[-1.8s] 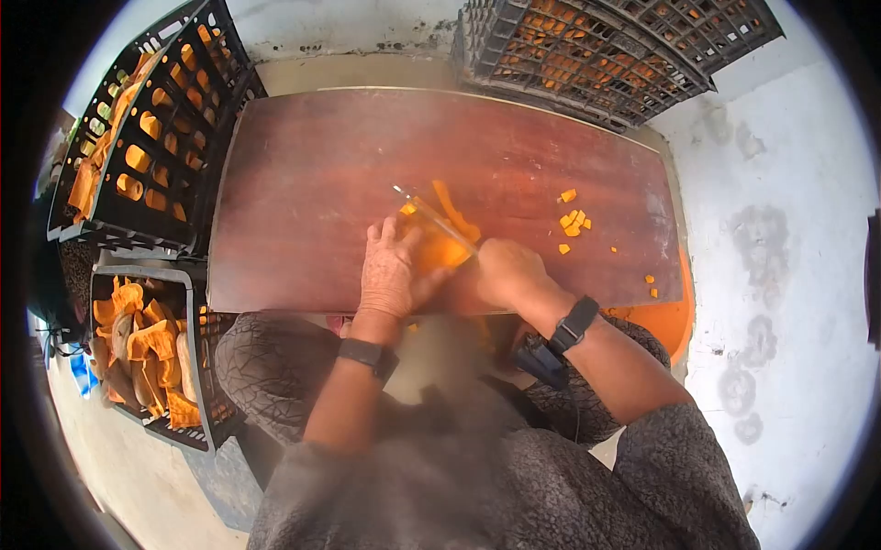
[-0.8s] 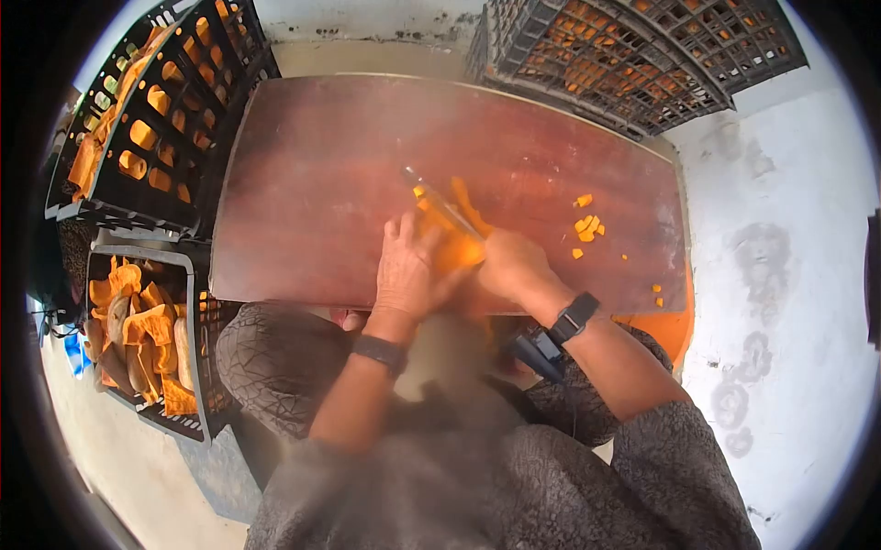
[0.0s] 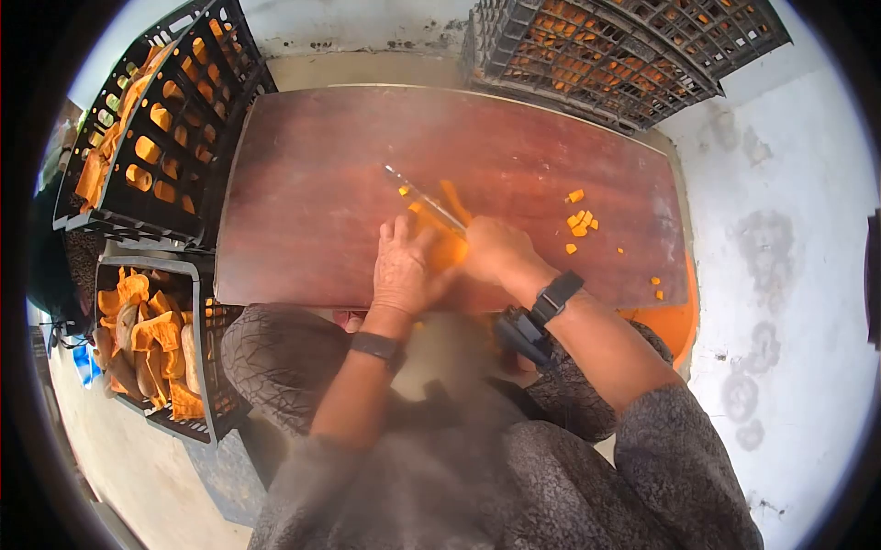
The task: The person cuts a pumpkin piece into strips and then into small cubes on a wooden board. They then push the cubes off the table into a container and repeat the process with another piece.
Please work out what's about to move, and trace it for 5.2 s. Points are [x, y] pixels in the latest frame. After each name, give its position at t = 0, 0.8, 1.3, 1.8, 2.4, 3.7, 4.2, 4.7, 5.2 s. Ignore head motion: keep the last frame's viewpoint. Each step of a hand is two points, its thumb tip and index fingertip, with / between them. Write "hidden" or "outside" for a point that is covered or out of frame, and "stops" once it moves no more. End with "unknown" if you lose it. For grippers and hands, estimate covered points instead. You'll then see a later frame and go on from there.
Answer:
steel cleaver knife: [429, 201] [445, 219] [433, 212] [425, 203] [435, 196] [451, 209] [444, 202] [445, 204] [434, 201]
right hand: [470, 255]/[477, 247] [483, 261]/[493, 256] [482, 260]/[485, 264] [469, 254]/[473, 254] [468, 245]/[484, 247] [481, 261]/[490, 263] [475, 254]/[482, 253] [477, 260]/[483, 259] [472, 252]/[475, 252]

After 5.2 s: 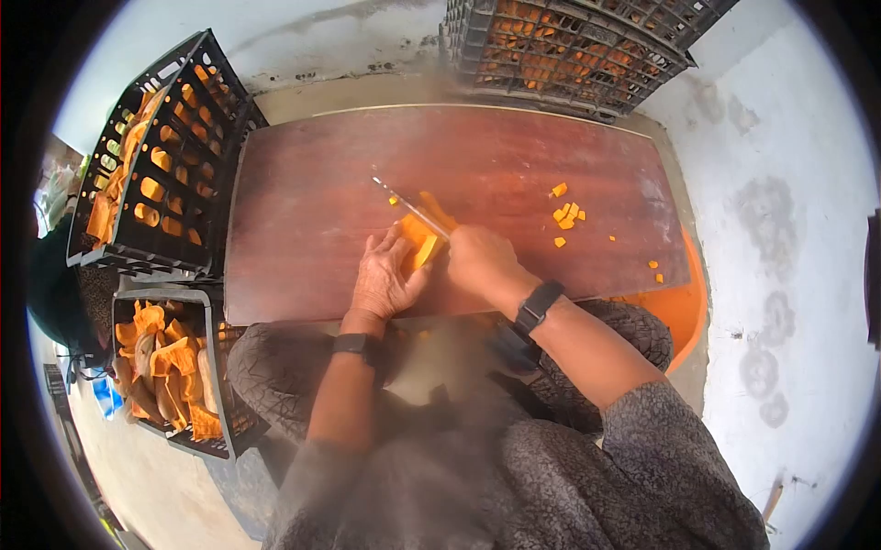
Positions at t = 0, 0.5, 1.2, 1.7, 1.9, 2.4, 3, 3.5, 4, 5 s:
steel cleaver knife: [414, 210] [417, 214] [429, 221] [418, 219] [418, 215] [432, 215] [530, 223] [522, 234] [524, 233] [516, 239]
large pumpkin piece: [418, 242] [415, 247] [417, 246] [416, 247] [419, 250] [412, 241] [362, 228] [359, 243] stops
curved pumpkin strip: [439, 212] [439, 212] [439, 212] [439, 212] [439, 212] [439, 212] [439, 212] [445, 218] [439, 224] [423, 231]
straighter pumpkin strip: hidden hidden hidden hidden hidden [439, 226] [439, 226] [434, 229] [440, 231] [476, 257]
left hand: [421, 267]/[410, 244] [417, 264]/[405, 237] [420, 271]/[406, 250] [421, 275]/[409, 252] [423, 274]/[411, 250] [421, 271]/[407, 244] [393, 233]/[354, 214] [458, 249]/[464, 222] [455, 246]/[454, 231] [478, 246]/[475, 226]
right hand: [456, 254]/[460, 254] [458, 263]/[455, 257] [473, 274]/[472, 271] [463, 264]/[461, 264] [463, 266]/[461, 256] [471, 266]/[474, 267] [536, 273]/[546, 290] [533, 281]/[546, 292] [535, 281]/[541, 290] [532, 287]/[538, 293]

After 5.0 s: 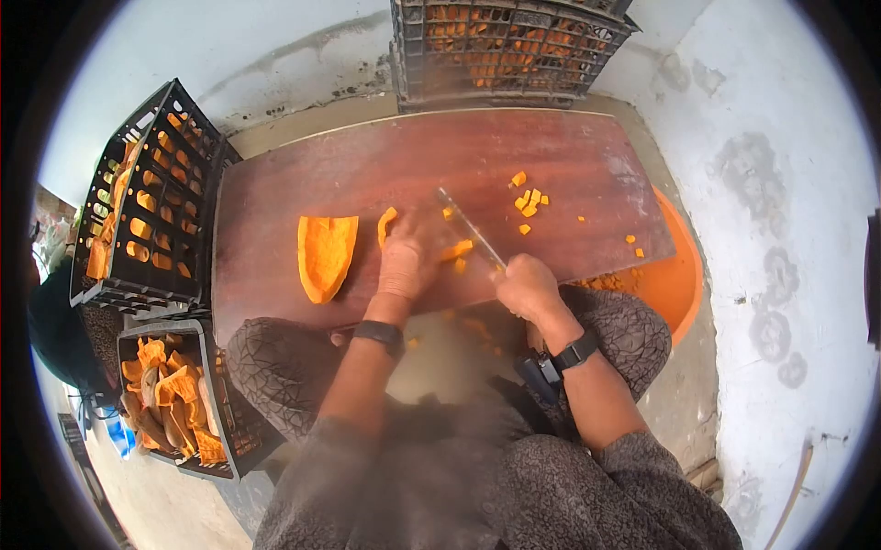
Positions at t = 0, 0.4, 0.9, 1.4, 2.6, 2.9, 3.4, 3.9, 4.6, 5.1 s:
steel cleaver knife: [472, 230] [493, 222] [494, 226] [478, 237] [465, 246] [462, 248] [464, 219] [471, 234] [474, 235] [451, 211]
left hand: [437, 243]/[432, 224] [444, 268]/[449, 241] [447, 265]/[457, 245] [451, 265]/[457, 248] [438, 267]/[442, 257] stops
right hand: [494, 275]/[504, 281] [499, 271]/[505, 287] [506, 276]/[520, 284] [499, 285]/[514, 291] [497, 290]/[509, 297] [498, 290]/[507, 293] [496, 265]/[503, 267] [497, 285]/[508, 289] [501, 290]/[507, 297] [470, 261]/[485, 263]

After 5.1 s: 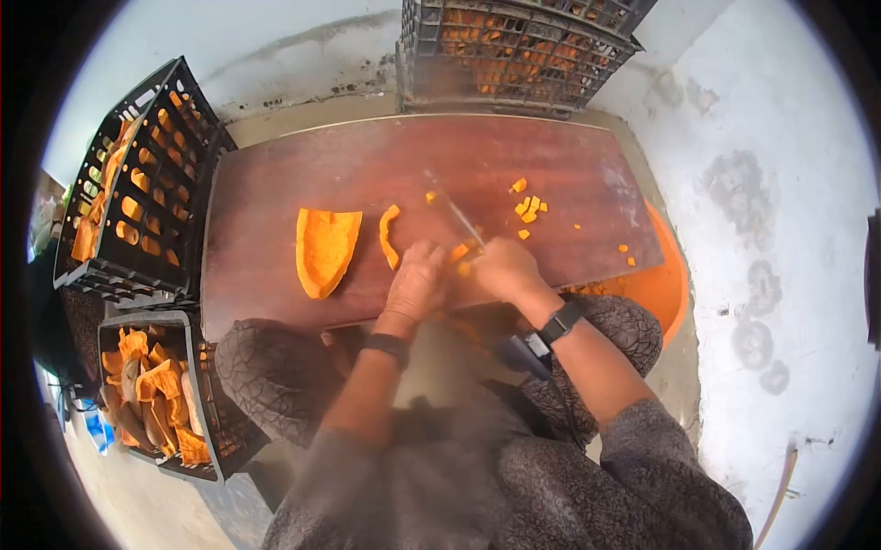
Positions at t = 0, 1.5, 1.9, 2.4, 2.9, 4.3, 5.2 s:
steel cleaver knife: [457, 212] [442, 225] [475, 217] [473, 234] [471, 237] stops
right hand: [474, 261]/[487, 264] [474, 268]/[481, 265] [492, 268]/[499, 272] [497, 283]/[512, 290] stops

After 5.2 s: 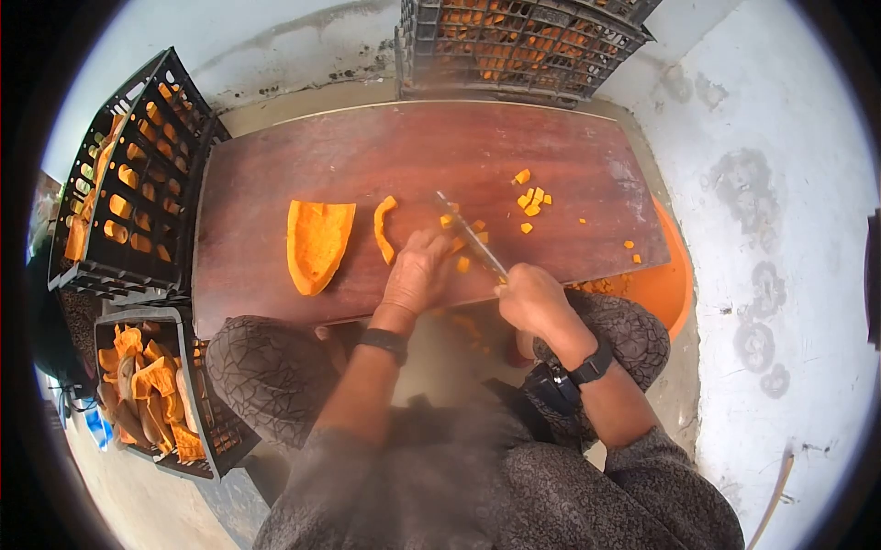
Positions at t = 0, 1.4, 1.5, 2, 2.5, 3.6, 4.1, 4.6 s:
steel cleaver knife: [472, 236] [470, 238] [470, 239] [457, 227] [428, 222] [465, 238] [464, 234] [458, 227]
right hand: [500, 289]/[514, 294] [493, 293]/[510, 297] [493, 292]/[509, 298] [498, 284]/[498, 284] [467, 270]/[470, 269] [488, 294]/[504, 301] [489, 290]/[503, 305] [495, 289]/[492, 294]

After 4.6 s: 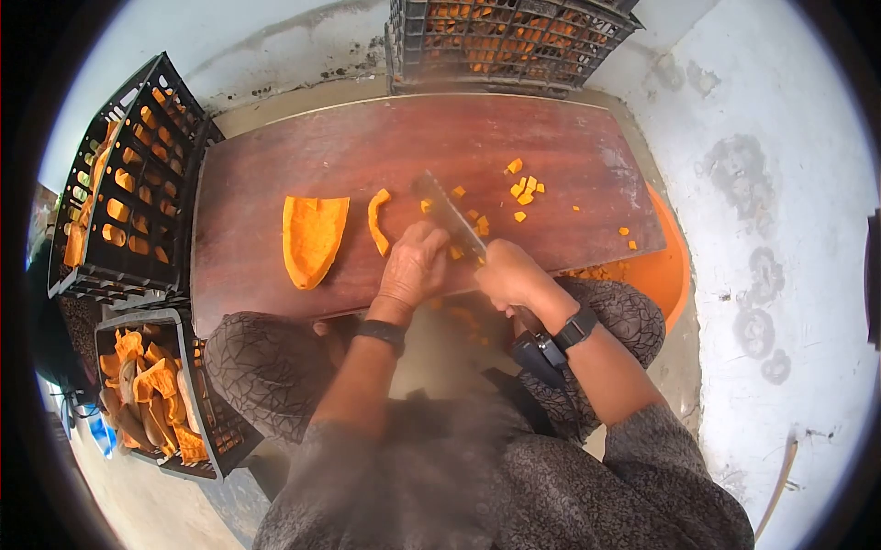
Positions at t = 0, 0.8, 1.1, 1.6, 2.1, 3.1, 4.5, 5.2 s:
steel cleaver knife: [450, 216] [441, 211] [440, 195] [448, 200] [429, 201] [470, 222] [447, 230] [440, 213]
curved pumpkin strip: [374, 220] [374, 220] [374, 220] [374, 220] [374, 220] [368, 218] [427, 256] [425, 249]
left hand: [439, 248]/[445, 239] [441, 251]/[443, 243] [442, 249]/[444, 243] [442, 248]/[447, 241] [445, 248]/[448, 246] [385, 236]/[375, 207] [436, 267]/[438, 250] [433, 261]/[441, 244]
right hand: [490, 276]/[486, 281] [471, 274]/[474, 274] [466, 250]/[469, 249] [474, 265]/[479, 273] [464, 257]/[463, 254] [486, 280]/[497, 297] [474, 282]/[485, 289] [478, 269]/[478, 268]

